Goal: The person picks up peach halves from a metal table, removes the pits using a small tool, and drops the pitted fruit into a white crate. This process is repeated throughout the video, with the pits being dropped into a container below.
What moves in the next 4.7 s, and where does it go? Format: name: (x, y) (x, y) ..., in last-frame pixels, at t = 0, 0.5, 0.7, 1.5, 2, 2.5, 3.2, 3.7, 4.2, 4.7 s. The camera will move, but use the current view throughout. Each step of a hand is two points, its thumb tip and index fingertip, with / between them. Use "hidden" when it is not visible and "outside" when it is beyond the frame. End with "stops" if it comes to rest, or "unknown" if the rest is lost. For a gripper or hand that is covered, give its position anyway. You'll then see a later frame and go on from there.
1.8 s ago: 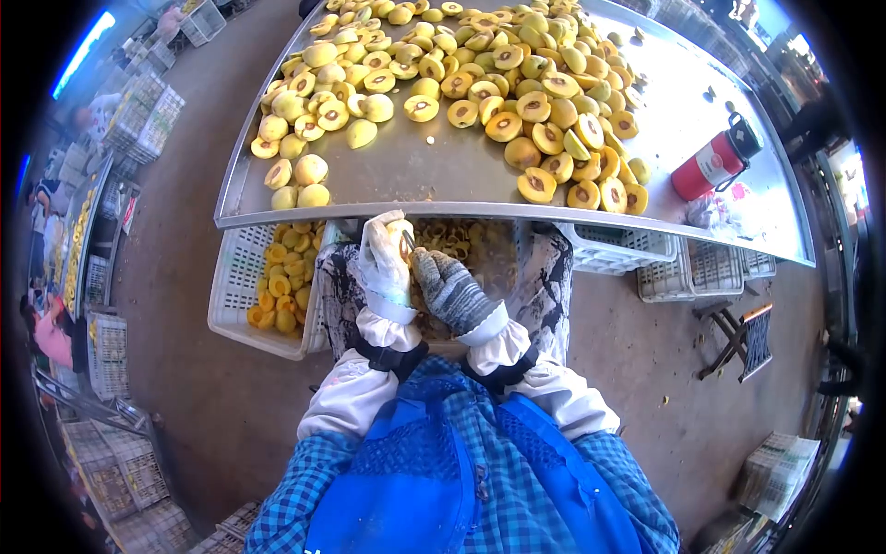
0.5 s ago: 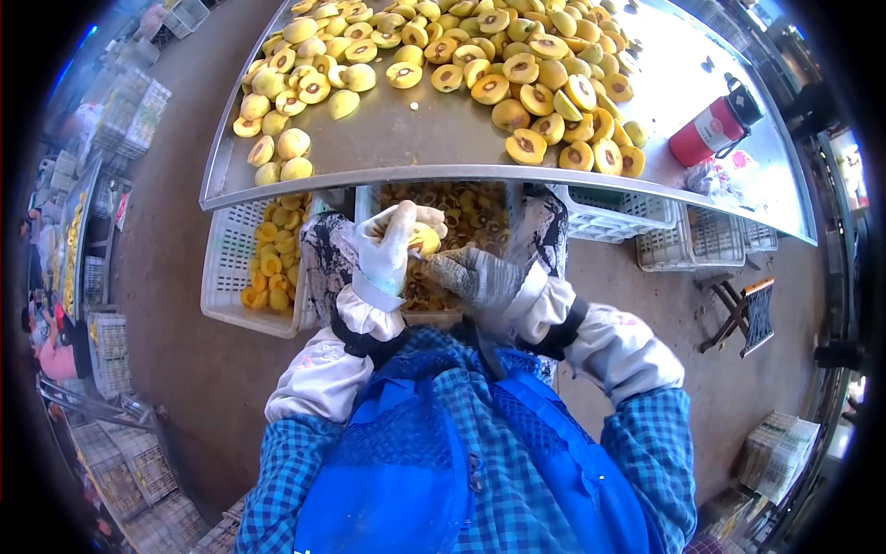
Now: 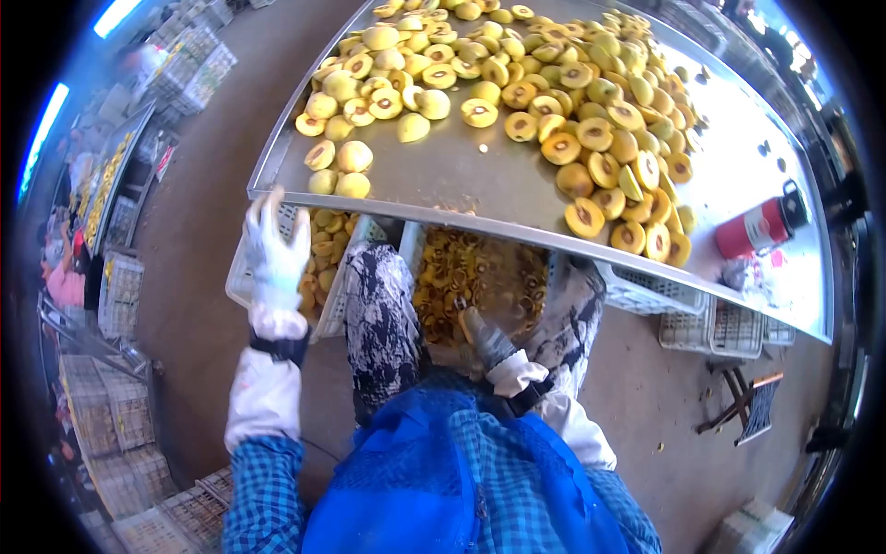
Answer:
small pitting tool: (462, 310) (461, 296) (455, 274) (461, 272) (476, 304) (462, 303) (466, 325) (439, 325) (459, 312) (468, 271)
yellow peach half: (354, 155) (355, 133) (366, 152) (456, 265) (469, 300) (462, 296) (463, 302) (437, 279) hidden hidden
yellow peach half: (353, 186) (353, 186) (353, 186) (353, 186) (353, 186) (353, 186) (353, 186) (353, 186) (354, 185) (378, 177)
left hand: (299, 211)/(281, 191) (371, 137)/(365, 131) (344, 134)/(376, 129) (441, 248)/(450, 233) (470, 270)/(490, 278) (456, 259)/(465, 265) (454, 266)/(479, 271) (420, 240)/(448, 252) (363, 179)/(345, 154) (348, 154)/(391, 154)
right hand: (469, 314)/(462, 339) (465, 305)/(460, 309) (461, 296)/(459, 290) (457, 297)/(458, 284) (477, 310)/(467, 327) (464, 312)/(453, 318) (483, 315)/(455, 332) (433, 339)/(435, 319) (461, 319)/(460, 310) (470, 292)/(467, 282)

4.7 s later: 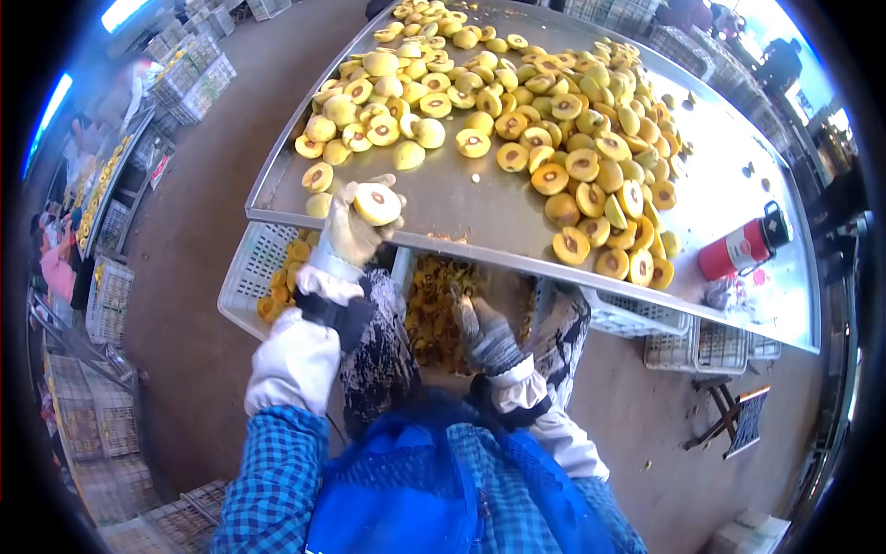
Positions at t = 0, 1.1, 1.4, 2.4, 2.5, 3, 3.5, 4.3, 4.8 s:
small pitting tool: (460, 296) (459, 313) (468, 315) (467, 338) (465, 342) (452, 313) (449, 99) (415, 72) (486, 122)
yellow peach half: (375, 204) (447, 303) (459, 310) (476, 313) (470, 311) (367, 285) hidden hidden hidden
bunch of yellow peach halves: (389, 105) (389, 105) (389, 105) (389, 105) (389, 105) (389, 105) (381, 104) (409, 154) (455, 197)
left hand: (350, 181)/(390, 182) (441, 277)/(457, 281) (458, 277)/(476, 292) (466, 273)/(487, 295) (459, 269)/(484, 295) (350, 246)/(374, 256) (324, 98)/(317, 81) (384, 103)/(386, 83) (444, 147)/(451, 120)
right hand: (461, 316)/(459, 307) (457, 320)/(475, 317) (471, 324)/(468, 332) (474, 336)/(458, 355) (467, 331)/(456, 347) (450, 346)/(446, 333) (440, 113)/(440, 90) (409, 83)/(419, 79) (480, 140)/(482, 125)

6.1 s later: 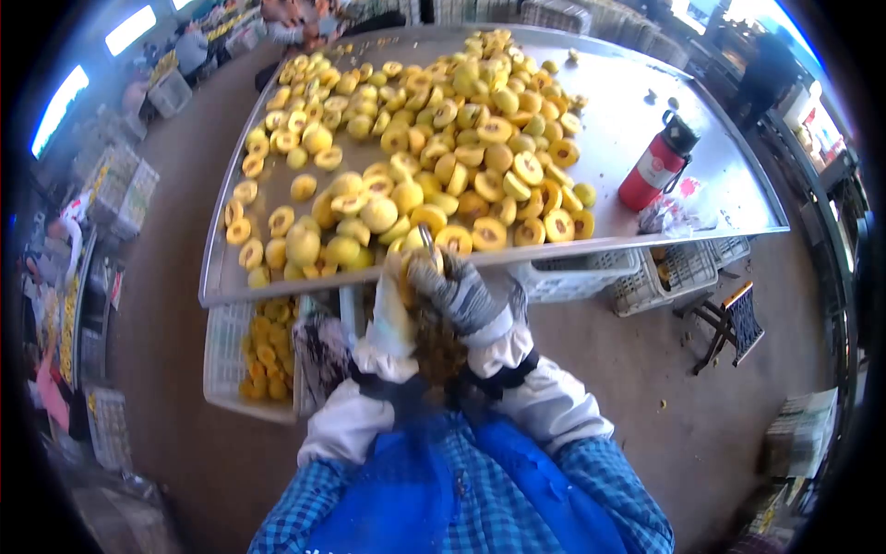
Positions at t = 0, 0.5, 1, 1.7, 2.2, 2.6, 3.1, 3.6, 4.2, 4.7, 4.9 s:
small pitting tool: (428, 247) (399, 316) (396, 324) (402, 329) (413, 357) (394, 342) (398, 374) (406, 336) (406, 314) (373, 324) (375, 328)
yellow peach half: (419, 258) (382, 315) (386, 320) (391, 329) (392, 345) (378, 336) (387, 353) (252, 358) hidden hidden hidden
yellow peach half: (303, 245) (303, 245) (303, 245) (303, 245) (303, 245) (303, 245) (303, 245) (303, 245) (284, 254) (353, 315) (362, 319)
left hand: (384, 258)/(419, 247) (341, 293)/(374, 282) (351, 305)/(375, 294) (372, 290)/(394, 289) (387, 315)/(398, 312) (356, 311)/(382, 303) (372, 332)/(389, 324) (259, 348)/(246, 343) (261, 238)/(288, 231) (319, 294)/(352, 288) (326, 307)/(354, 297)
right hand: (416, 270)/(413, 261) (402, 328)/(414, 321) (396, 330)/(412, 327) (407, 340)/(400, 334) (407, 352)/(416, 378) (397, 360)/(393, 360) (394, 384)/(401, 384) (415, 368)/(407, 349) (411, 331)/(406, 330) (375, 337)/(386, 328) (374, 340)/(385, 333)

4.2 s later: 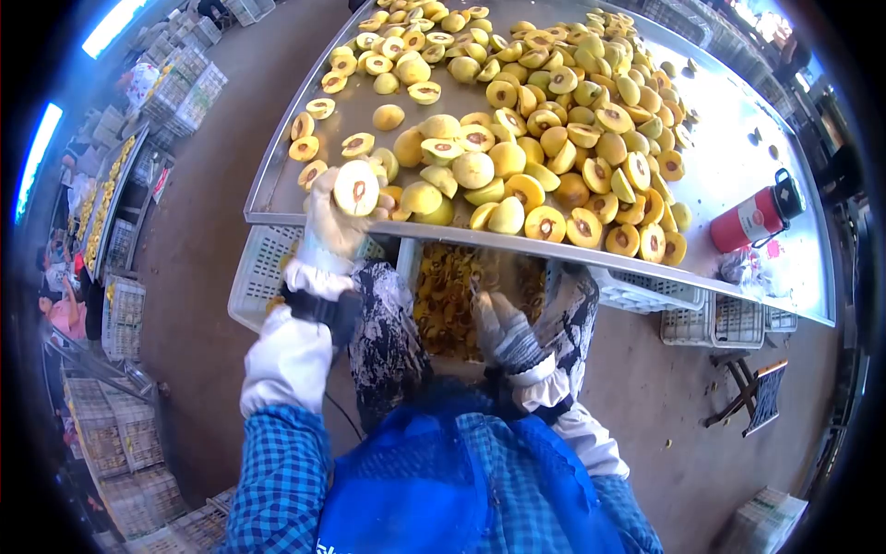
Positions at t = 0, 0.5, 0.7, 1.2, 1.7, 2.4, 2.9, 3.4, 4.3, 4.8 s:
small pitting tool: (478, 289) (445, 298) (443, 299) (452, 312) (462, 317) (468, 309) (477, 311) (470, 310) (487, 345) (473, 332)
yellow peach half: (356, 190) (421, 279) (429, 286) (448, 304) (460, 307) (471, 298) (469, 298) (454, 296) (469, 338) (463, 315)
left hand: (334, 167)/(368, 165) (389, 247)/(429, 248) (395, 264)/(428, 258) (426, 274)/(450, 280) (450, 275)/(463, 290) (468, 268)/(477, 279) (458, 270)/(477, 259) (428, 268)/(465, 265) (491, 326)/(491, 326) (468, 291)/(477, 298)
right hand: (478, 310)/(473, 307) (444, 314)/(457, 305) (439, 313)/(450, 306) (446, 331)/(460, 322) (458, 332)/(465, 326) (464, 337)/(463, 318) (476, 332)/(473, 314) (471, 325)/(481, 315) (489, 354)/(482, 352) (473, 339)/(468, 344)

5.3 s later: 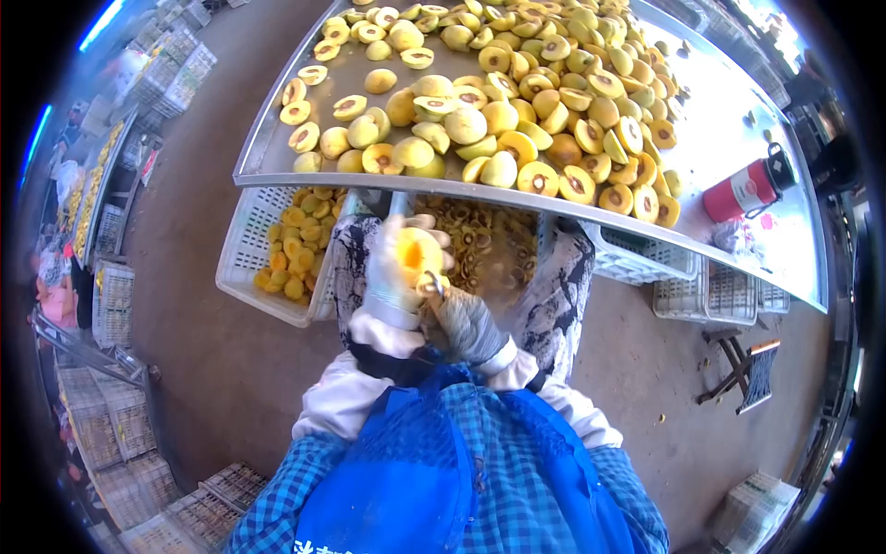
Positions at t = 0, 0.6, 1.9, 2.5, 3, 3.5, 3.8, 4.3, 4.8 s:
small pitting tool: (436, 285) (456, 258) (445, 256) (449, 294) (446, 289) (453, 272) (451, 226) (436, 244) (439, 250)
yellow peach half: (364, 132) (361, 127) (437, 251) (444, 264) (384, 253) hidden hidden hidden hidden
yellow peach half: (413, 152) (413, 152) (413, 152) (413, 152) (413, 152) (415, 148) (392, 192) (426, 232) (430, 234)
left hand: (397, 215)/(431, 226) (380, 136)/(359, 107) (423, 218)/(445, 229) (443, 231)/(452, 237) (365, 218)/(388, 220) (429, 155)/(413, 114) (358, 161)/(402, 163) (394, 205)/(418, 203) (411, 208)/(425, 210)
right hand: (431, 303)/(421, 310) (461, 263)/(452, 271) (447, 269)/(452, 271) (453, 278)/(439, 306) (449, 283)/(436, 288) (460, 277)/(450, 287) (457, 242)/(453, 247) (443, 274)/(437, 252) (437, 271)/(440, 256)

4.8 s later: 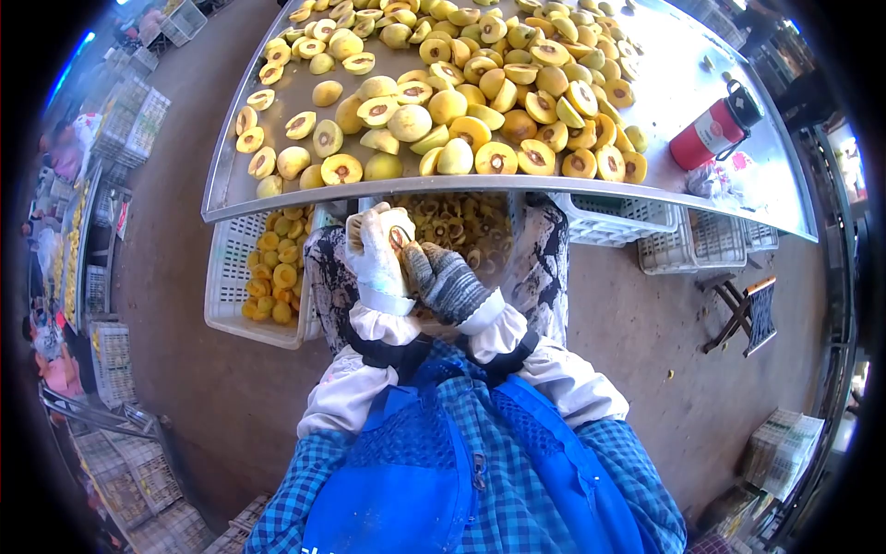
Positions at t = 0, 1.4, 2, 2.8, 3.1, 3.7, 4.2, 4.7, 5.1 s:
small pitting tool: (406, 248) (420, 265) (424, 279) (423, 221) (408, 235) (430, 274) (417, 275) (447, 277) (432, 263)
yellow peach half: (396, 234) (423, 251) (312, 254) hidden hidden hidden hidden hidden hidden
yellow peach half: (410, 123) (410, 123) (410, 123) (360, 192) (387, 236) (408, 249) (419, 257) (270, 239) hidden
left hand: (369, 212)/(384, 211) (407, 223)/(425, 227) (296, 235)/(306, 228) (337, 163)/(376, 166) (357, 207)/(398, 201) (395, 217)/(427, 219) (423, 235)/(432, 241) (286, 223)/(265, 212) (401, 156)/(386, 116)
right hand: (407, 269)/(409, 254) (423, 265)/(420, 291) (435, 263)/(408, 267) (432, 233)/(431, 244) (412, 255)/(414, 250) (435, 273)/(423, 295) (421, 279)/(422, 294) (448, 269)/(438, 294) (436, 267)/(426, 281)

